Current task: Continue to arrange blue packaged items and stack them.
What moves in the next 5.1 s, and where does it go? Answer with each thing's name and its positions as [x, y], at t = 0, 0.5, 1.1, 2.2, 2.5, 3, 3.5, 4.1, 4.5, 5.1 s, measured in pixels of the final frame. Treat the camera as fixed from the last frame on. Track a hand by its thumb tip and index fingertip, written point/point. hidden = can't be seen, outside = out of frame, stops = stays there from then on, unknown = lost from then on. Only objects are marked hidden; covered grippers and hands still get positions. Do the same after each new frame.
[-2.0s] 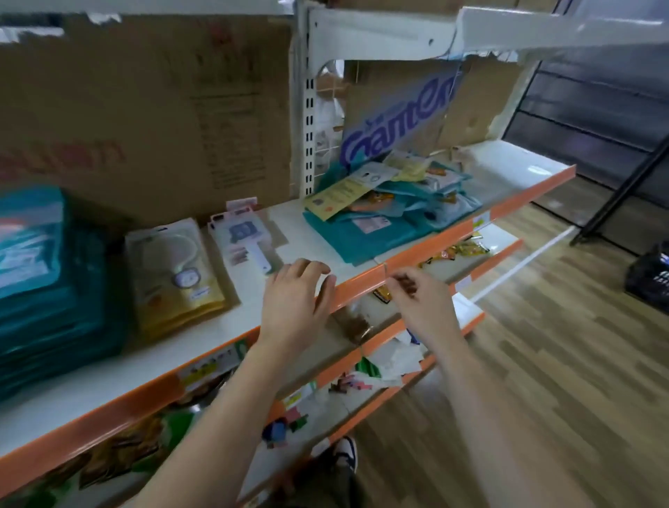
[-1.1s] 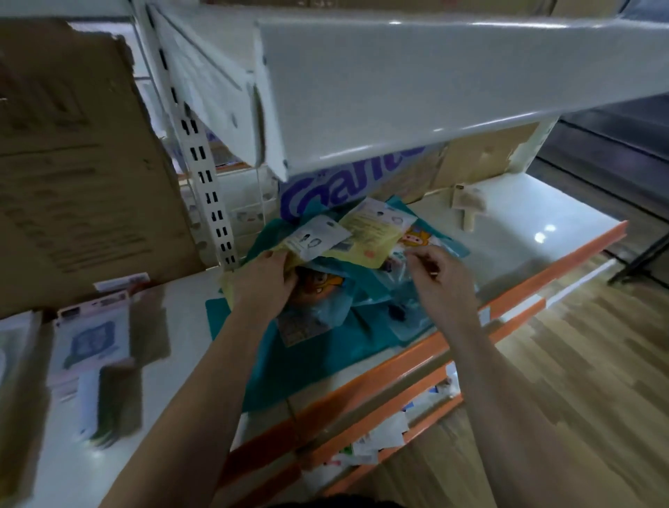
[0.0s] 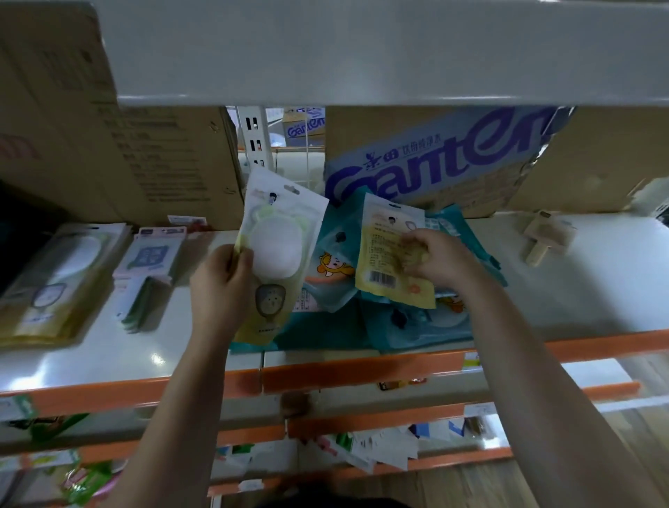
yellow packet with green hand mirror: [274, 257] [283, 275] [258, 284] [52, 279] [69, 277] [78, 276] [72, 276] hidden hidden hidden
yellow packet with yellow hand mirror: [394, 251] [392, 255] [374, 243] [193, 282] [184, 289] [179, 295] [158, 283] [78, 274] [79, 278] [70, 279]
left hand: [246, 248]/[250, 265] [257, 264]/[257, 276] [232, 283]/[233, 300] [10, 257]/[14, 263] [24, 260]/[23, 268] [30, 265]/[25, 265] [23, 259]/[20, 264] outside outside outside
right hand: [402, 267]/[402, 237] [369, 252]/[402, 221] [374, 221]/[382, 218] [200, 258]/[202, 259] [193, 266]/[191, 268] [185, 271]/[185, 274] [160, 257]/[159, 255] [67, 252]/[82, 249] [72, 255]/[102, 250] [74, 256]/[101, 247]

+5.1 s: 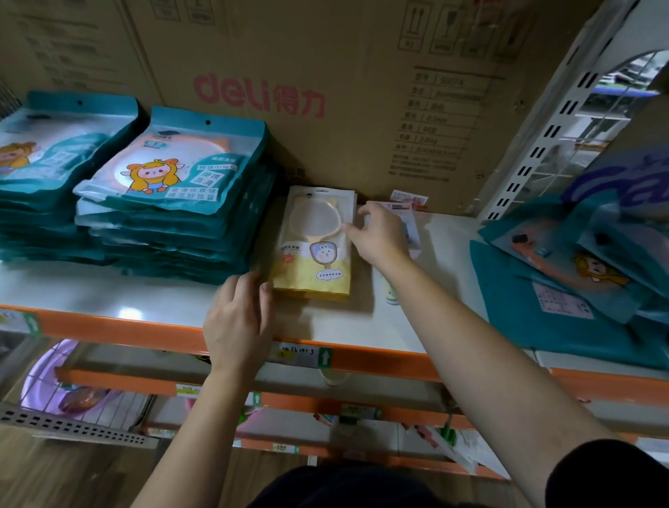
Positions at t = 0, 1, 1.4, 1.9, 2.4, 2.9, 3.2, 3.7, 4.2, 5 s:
teal packet with orange round mirror: [570, 260] [570, 260] [570, 260] [570, 260] [570, 259] [570, 262] [531, 271] [421, 239] [338, 189] [53, 126]
teal packet with orange round mirror: [632, 243] [632, 243] [641, 273] [636, 275] [631, 284] [627, 275] [584, 266] [499, 253] [432, 217] [285, 180]
left hand: [264, 283]/[259, 277] [597, 291]/[566, 277] [647, 290]/[612, 280] [605, 279]/[573, 271] [578, 266]/[528, 254] [564, 269]/[542, 262] [505, 264]/[505, 264] [390, 227]/[389, 231] [289, 178]/[291, 180] outside
right hand: [344, 220]/[357, 214] outside outside outside outside outside outside [589, 248]/[580, 249] [496, 215]/[490, 216] [297, 175]/[287, 175]

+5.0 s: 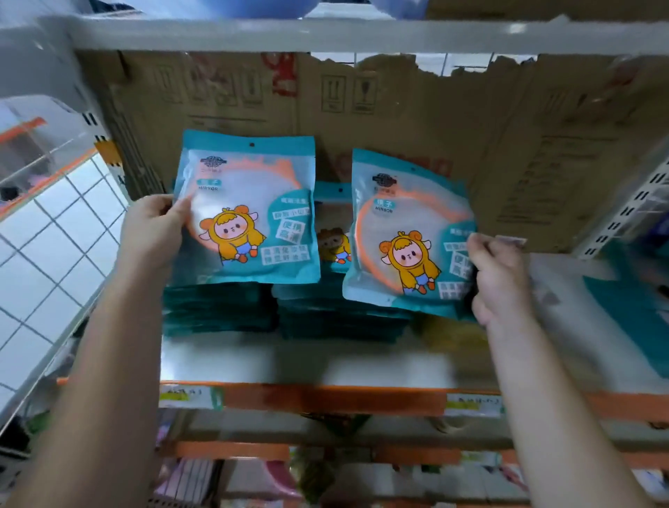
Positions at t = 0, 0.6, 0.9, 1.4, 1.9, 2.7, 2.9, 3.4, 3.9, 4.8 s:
teal packet with orange round mirror: [247, 209] [213, 224] [214, 219] [204, 221] stops
teal packet with orange round mirror: [410, 236] [397, 240] [393, 242] [360, 220] [341, 220] stops
left hand: [194, 189]/[199, 203] [175, 215]/[150, 223] [176, 211]/[149, 213] [213, 224]/[209, 224] [287, 337]/[277, 343] [341, 345]/[336, 348] [416, 342]/[409, 341] outside outside outside
right hand: [470, 236]/[466, 237] [451, 240]/[444, 240] [450, 240]/[442, 239] [409, 212]/[399, 209] [369, 228]/[377, 219] [435, 252]/[423, 256] [486, 298]/[479, 290] outside outside outside

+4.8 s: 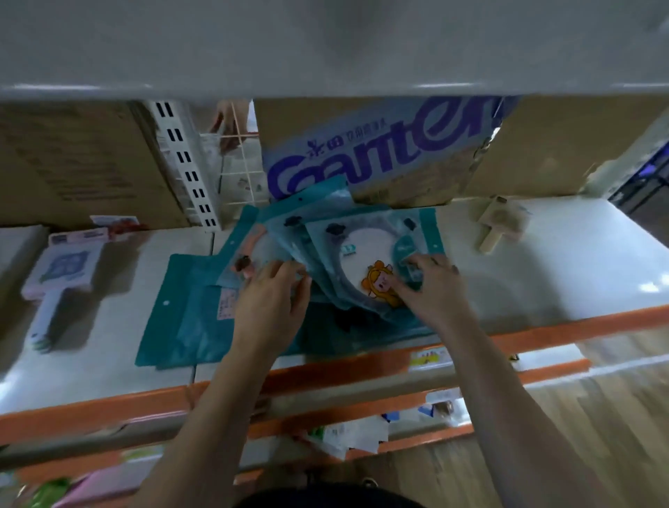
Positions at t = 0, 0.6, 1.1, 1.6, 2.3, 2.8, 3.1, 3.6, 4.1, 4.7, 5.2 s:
teal packet with grey round mirror: [308, 220] [308, 220] [308, 220] [342, 246] [98, 326] outside outside outside outside outside outside
teal packet with grey round mirror: [371, 260] [379, 266] [424, 276] [446, 275] [227, 294] [44, 320] [2, 289] outside outside outside outside
left hand: [307, 278]/[301, 275] [301, 306]/[294, 297] [322, 252]/[292, 260] [339, 261]/[322, 257] [1, 364]/[19, 352] outside outside outside outside outside outside
right hand: [387, 276]/[409, 259] [370, 261]/[402, 223] [455, 250]/[455, 245] [483, 246]/[474, 246] [282, 253]/[274, 257] [125, 267]/[112, 279] [75, 241]/[62, 253] [5, 216]/[13, 227] outside outside outside

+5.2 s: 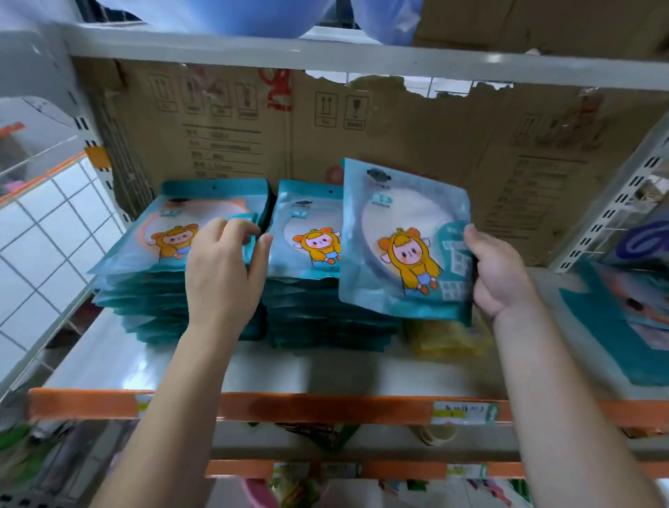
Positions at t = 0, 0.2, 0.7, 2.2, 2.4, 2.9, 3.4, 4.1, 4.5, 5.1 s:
teal packet with grey round mirror: [406, 243] [317, 200] [198, 221] hidden hidden hidden hidden hidden hidden hidden
teal packet with orange round mirror: [632, 299] [632, 299] [632, 299] [632, 299] [632, 299] [632, 299] [632, 299] [632, 299] [648, 305] [631, 294]
left hand: [262, 232]/[252, 235] [223, 288]/[218, 300] [212, 341]/[206, 351] [502, 376]/[487, 382] [620, 398]/[602, 400] outside outside outside outside outside/[664, 296]
right hand: [461, 228]/[444, 233] [372, 186]/[357, 193] [238, 204]/[253, 204] [591, 359]/[587, 346] outside outside outside outside outside outside

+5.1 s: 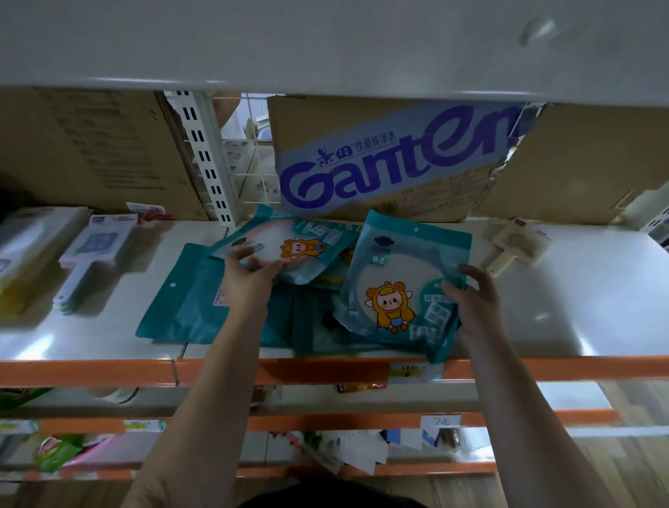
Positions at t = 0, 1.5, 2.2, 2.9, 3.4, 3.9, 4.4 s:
teal packet with orange round mirror: [284, 247] outside outside outside outside outside outside
teal packet with grey round mirror: [405, 285] [82, 281] [35, 222] outside outside outside outside
left hand: [283, 259]/[255, 248] outside outside outside outside outside outside
right hand: [443, 285]/[456, 270] [115, 264]/[103, 272] [47, 209]/[51, 218] outside outside outside outside

